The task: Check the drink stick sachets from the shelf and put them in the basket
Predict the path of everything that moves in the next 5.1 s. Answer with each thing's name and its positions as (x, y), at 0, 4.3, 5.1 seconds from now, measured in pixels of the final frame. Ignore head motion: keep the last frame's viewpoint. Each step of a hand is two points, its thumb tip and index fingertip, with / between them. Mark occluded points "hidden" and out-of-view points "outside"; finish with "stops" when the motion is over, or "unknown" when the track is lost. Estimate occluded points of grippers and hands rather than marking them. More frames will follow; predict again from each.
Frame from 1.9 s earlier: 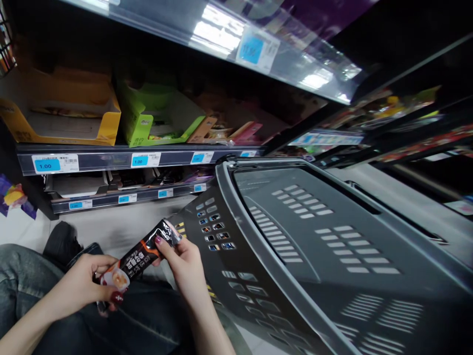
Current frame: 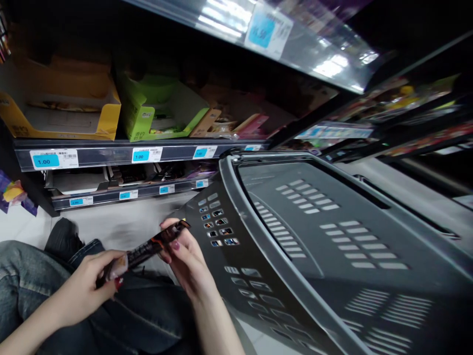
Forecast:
right hand: (168, 237)/(162, 226) (131, 173)/(134, 167) unknown

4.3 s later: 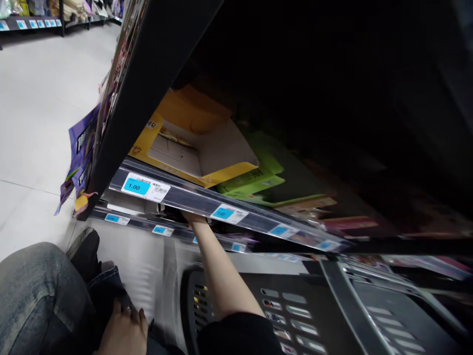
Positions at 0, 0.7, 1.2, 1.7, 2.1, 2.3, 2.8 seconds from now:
bunch of black drink stick sachets: hidden hidden hidden hidden (187, 256) outside (155, 342)
left hand: (138, 325)/(142, 310) (140, 328)/(141, 310) (139, 328)/(141, 310) (138, 330)/(141, 310) (136, 305)/(140, 304) unknown

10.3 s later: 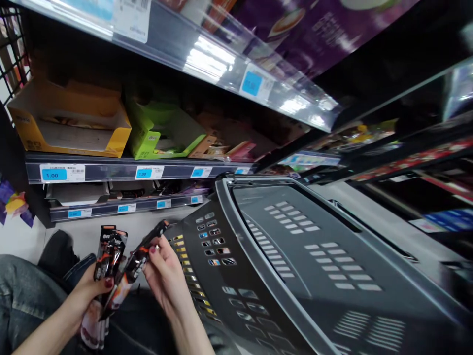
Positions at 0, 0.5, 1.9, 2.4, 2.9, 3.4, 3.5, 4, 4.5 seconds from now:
bunch of black drink stick sachets: (102, 286) (108, 298) (75, 272) (78, 270) (108, 302) (121, 316) (125, 319) (129, 341) (100, 298)
black and orange drink stick sachet: (135, 267) (170, 270) (132, 253) (136, 254) (168, 272) (174, 280) (175, 280) (173, 286) (185, 265)
left hand: (117, 276)/(120, 261) (111, 307)/(137, 286) (77, 268)/(93, 233) (84, 262)/(99, 234) (119, 305)/(127, 289) unknown
right hand: (147, 246)/(147, 235) (184, 237)/(174, 237) (179, 256)/(144, 234) (171, 263)/(157, 237) (178, 239)/(181, 246) (177, 237)/(177, 234) (181, 236)/(177, 232) (181, 238)/(172, 236) (237, 278)/(205, 263)

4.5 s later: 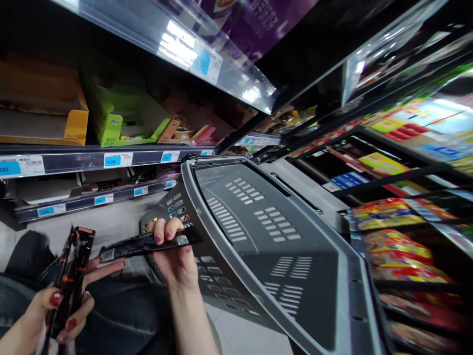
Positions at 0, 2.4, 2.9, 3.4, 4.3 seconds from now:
bunch of black drink stick sachets: (68, 291) hidden hidden (79, 271) (76, 285)
black and orange drink stick sachet: (148, 244) (199, 218) hidden hidden hidden
right hand: (188, 246)/(167, 238) (206, 222)/(208, 217) unknown

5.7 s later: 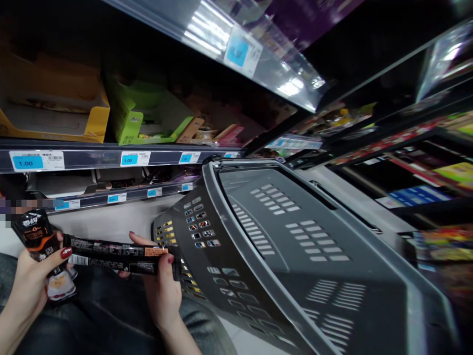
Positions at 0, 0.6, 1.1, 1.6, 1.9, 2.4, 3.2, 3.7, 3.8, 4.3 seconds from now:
bunch of black drink stick sachets: (47, 254) (49, 257) (50, 257) (50, 257) (50, 257) (51, 259) (90, 293) (96, 301) stops
black and orange drink stick sachet: (120, 256) (117, 254) (117, 254) (117, 252) (118, 253) (118, 253) (147, 255) (142, 260) stops
left hand: (75, 246)/(61, 236) (73, 247)/(61, 235) (72, 246)/(62, 235) (73, 246)/(63, 236) (73, 247)/(63, 236) (73, 246)/(63, 238) (115, 292)/(110, 301) (123, 312)/(117, 320) stops
right hand: (167, 250)/(132, 235) (166, 247)/(132, 231) (164, 245)/(131, 232) (165, 245)/(131, 233) (165, 245)/(131, 233) (168, 247)/(132, 234) (157, 231)/(158, 240) (151, 238)/(148, 238) (151, 238)/(148, 239) (151, 237)/(149, 242)

